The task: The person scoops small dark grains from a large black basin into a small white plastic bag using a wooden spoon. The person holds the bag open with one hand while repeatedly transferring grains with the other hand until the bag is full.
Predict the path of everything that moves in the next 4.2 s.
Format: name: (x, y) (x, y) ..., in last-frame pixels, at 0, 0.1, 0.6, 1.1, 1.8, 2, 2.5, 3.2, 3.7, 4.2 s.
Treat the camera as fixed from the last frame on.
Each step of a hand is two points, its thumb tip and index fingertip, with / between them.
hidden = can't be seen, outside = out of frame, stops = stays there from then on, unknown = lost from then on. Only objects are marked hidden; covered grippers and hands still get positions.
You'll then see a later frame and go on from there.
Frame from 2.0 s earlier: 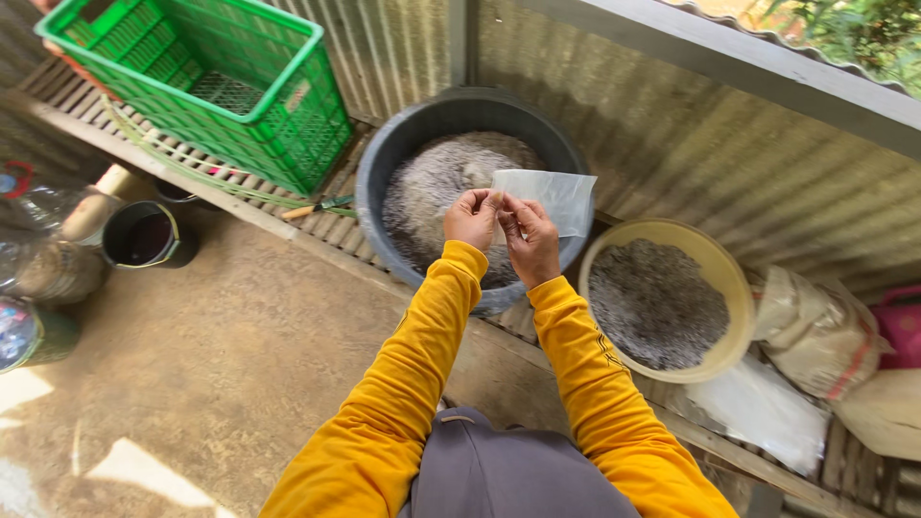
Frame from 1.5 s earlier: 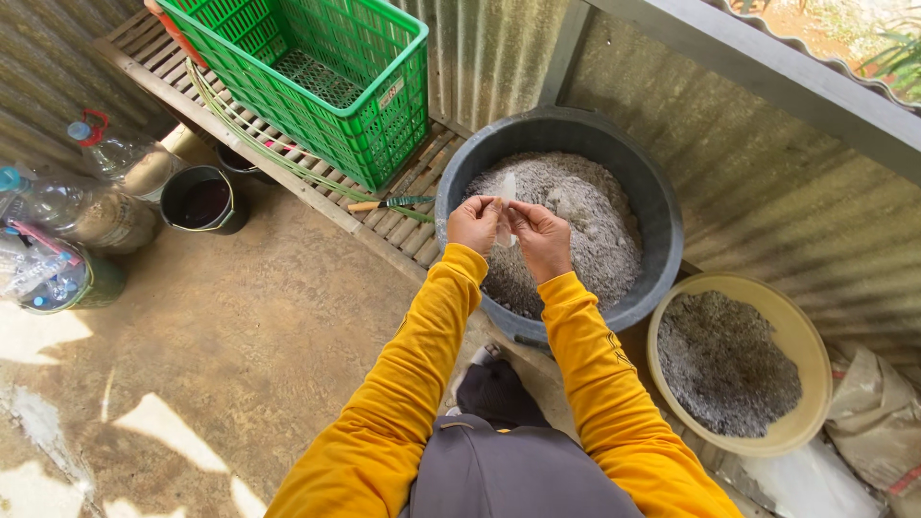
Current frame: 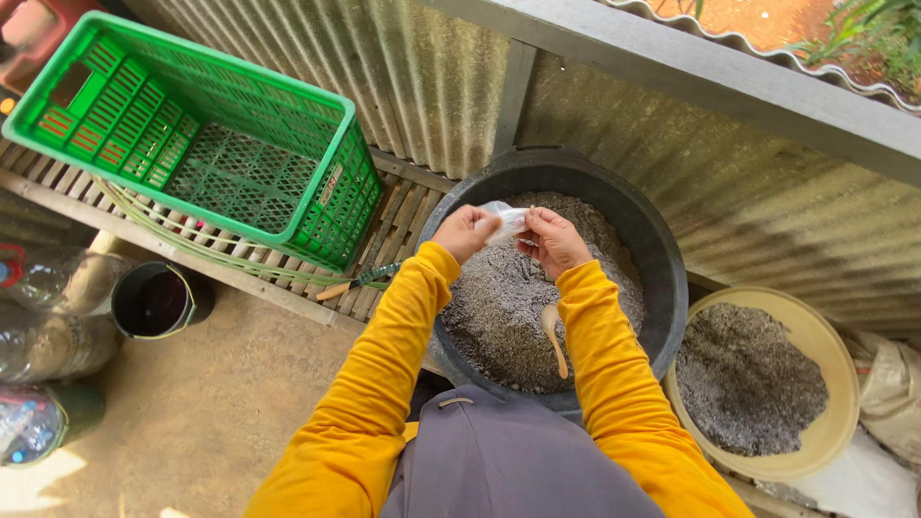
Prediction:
small translucent white plastic bag: (504, 222) (497, 221) (478, 214) (478, 199) (477, 192) (481, 195) (487, 203) (483, 197) (498, 205) (493, 217)
wooden spoon: (553, 331) (553, 331) hidden hidden (532, 246) (533, 223) (513, 195) (551, 242) (520, 190) (558, 222)
left hand: (494, 223)/(490, 225) (493, 231)/(479, 227) (466, 201)/(476, 197) (468, 200)/(472, 189) (461, 189)/(468, 173) (466, 192)/(475, 174) (476, 199)/(487, 184) (473, 194)/(476, 185) (494, 200)/(495, 182) (480, 199)/(490, 195)
right hand: (530, 213)/(524, 218) (524, 208)/(513, 213) (494, 199)/(493, 193) (485, 206)/(483, 198) (546, 263)/(548, 256) (552, 242)/(551, 237) (534, 215)/(538, 210) (569, 256)/(568, 257) (536, 221)/(540, 212) (569, 240)/(575, 236)

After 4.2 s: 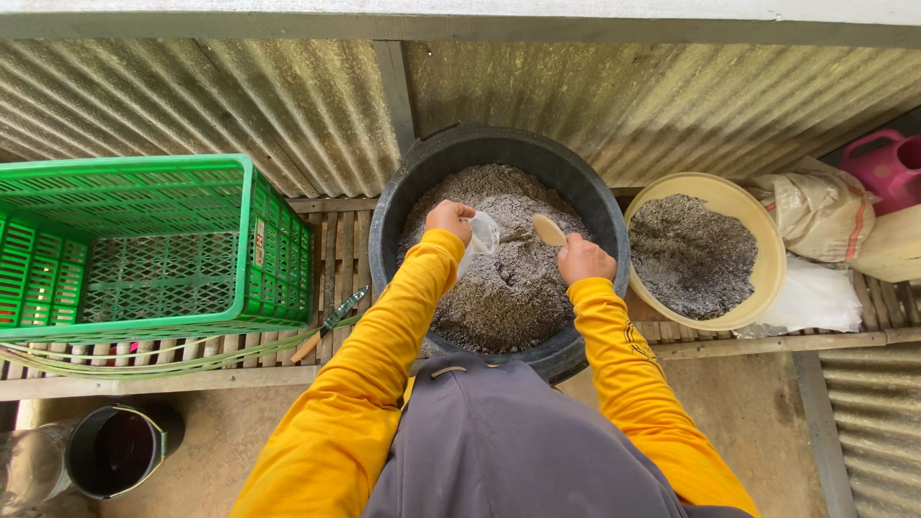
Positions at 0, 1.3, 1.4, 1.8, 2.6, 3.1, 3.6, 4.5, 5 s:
small translucent white plastic bag: (481, 236) (507, 222) (502, 226) (498, 214) (506, 231) (503, 215) (497, 217) (503, 238) (511, 220)
wooden spoon: (551, 232) (561, 185) (565, 211) (547, 258) (530, 211) (547, 201) (561, 259) (530, 207) (535, 173)
left hand: (463, 220)/(473, 213) (492, 209)/(498, 190) (486, 211)/(493, 199) (479, 201)/(484, 183) (502, 208)/(498, 188) (489, 206)/(490, 182) (481, 210)/(485, 197) (498, 208)/(500, 191) (499, 211)/(504, 193)
right hand: (564, 245)/(568, 240) (578, 226)/(583, 207) (583, 233)/(587, 219) (563, 269)/(562, 267) (550, 243)/(554, 221) (568, 233)/(571, 217) (574, 269)/(575, 266) (546, 239)/(551, 218) (530, 207)/(546, 205)

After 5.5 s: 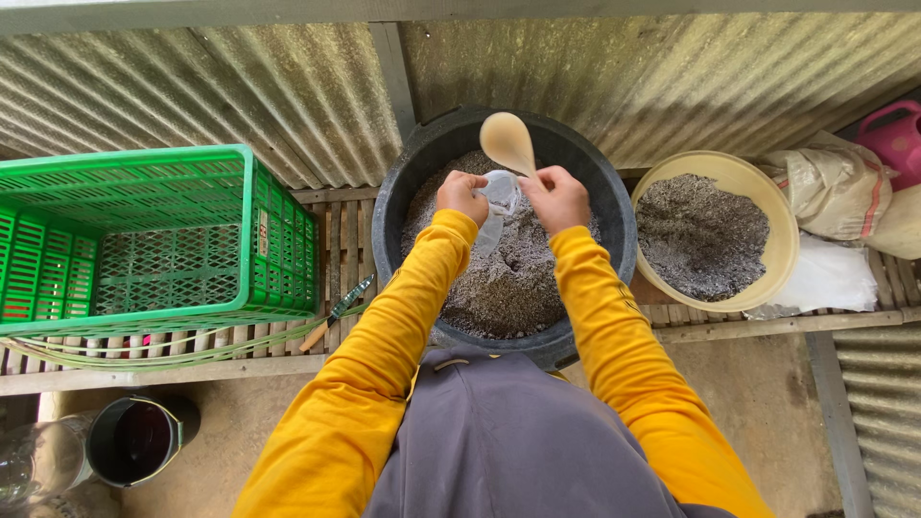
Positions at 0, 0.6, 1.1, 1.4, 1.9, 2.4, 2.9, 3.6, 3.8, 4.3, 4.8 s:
wooden spoon: (512, 148) (555, 231) (555, 189) (524, 190) (565, 267) (576, 236) (515, 188) (564, 237) (570, 228) (542, 192) (561, 242)
left hand: (477, 193)/(484, 183) (482, 194)/(483, 179) (495, 193)/(493, 178) (494, 191)/(492, 178) (489, 191)/(491, 180) (488, 194)/(492, 179) (487, 190)/(485, 175) (473, 196)/(476, 182) (475, 194)/(479, 180) (504, 191)/(504, 176) (499, 197)/(498, 179)
right hand: (527, 181)/(538, 181) (570, 243)/(571, 243) (579, 214)/(580, 210) (540, 222)/(549, 209) (580, 275)/(585, 276) (596, 248)/(594, 249) (533, 219)/(538, 206) (575, 253)/(576, 253) (587, 250)/(583, 249) (560, 223)/(565, 208) (574, 259)/(577, 256)

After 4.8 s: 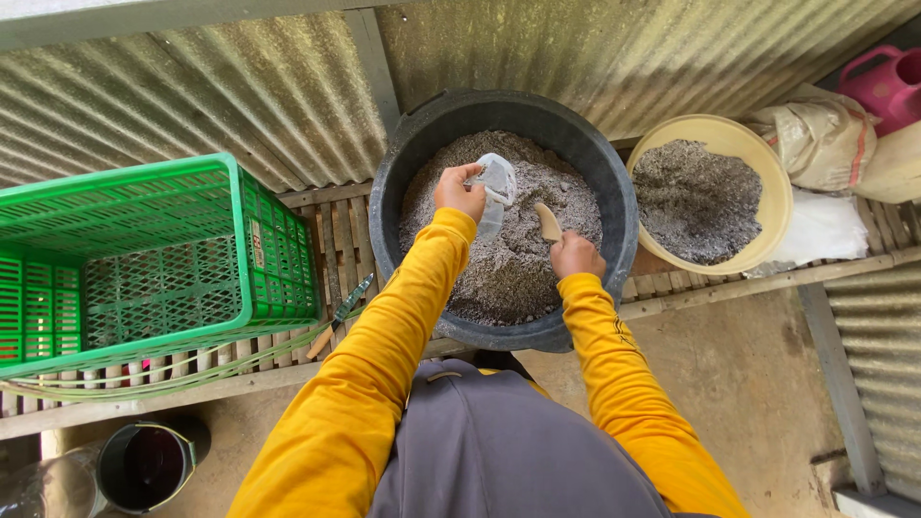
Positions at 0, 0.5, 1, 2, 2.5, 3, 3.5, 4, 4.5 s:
wooden spoon: (550, 224) (550, 186) (504, 166) (565, 181) (542, 141) (520, 116) (581, 210) (573, 213) (529, 168)
left hand: (482, 185)/(479, 167) (464, 177)/(462, 161) (467, 178)/(464, 160) (489, 173)/(489, 157) (495, 176)/(494, 160) (473, 168)/(481, 151) (487, 180)/(487, 161) (491, 178)/(493, 161) (496, 177)/(496, 155)
right hand: (564, 239)/(567, 236) (576, 206)/(571, 201) (528, 203)/(533, 184) (589, 207)/(586, 202) (550, 181)/(561, 175) (526, 159)/(529, 167) (593, 223)/(595, 232) (590, 229)/(590, 232) (549, 194)/(551, 183)

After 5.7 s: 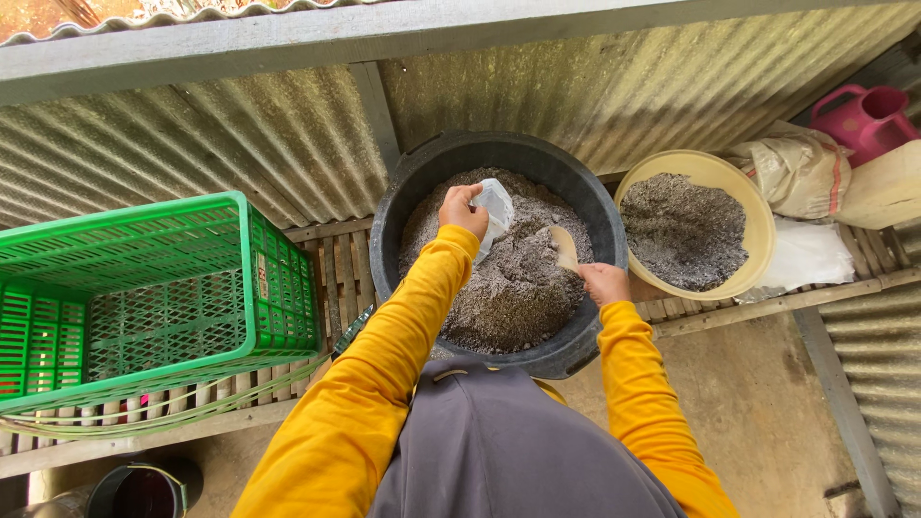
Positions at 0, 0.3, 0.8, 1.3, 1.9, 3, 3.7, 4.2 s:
wooden spoon: (566, 250) (556, 207) (509, 204) (551, 258) (562, 225) (553, 256) (544, 206) (527, 186)
right hand: (581, 266)/(578, 270) (582, 235)/(575, 230) (523, 239)/(532, 223) (564, 273)/(568, 271) (583, 250)/(577, 246) (565, 273)/(569, 272) (568, 231)/(565, 223) (541, 218)/(553, 208)

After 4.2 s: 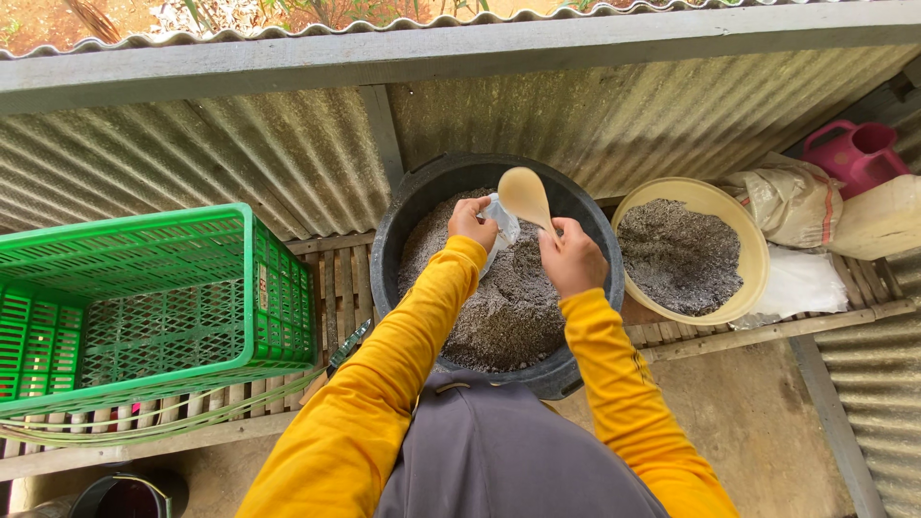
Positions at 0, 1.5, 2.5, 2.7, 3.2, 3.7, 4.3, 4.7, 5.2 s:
wooden spoon: (530, 201) (523, 174) (562, 232) (550, 212) (520, 212) (574, 284) (551, 222) (514, 218) (554, 292)
right hand: (543, 233)/(555, 223) (530, 203)/(535, 215) (579, 257)/(574, 258) (569, 235)/(566, 231) (534, 254)/(545, 234) (579, 294)/(581, 295) (574, 253)/(563, 243) (531, 260)/(539, 234) (564, 308)/(565, 307)

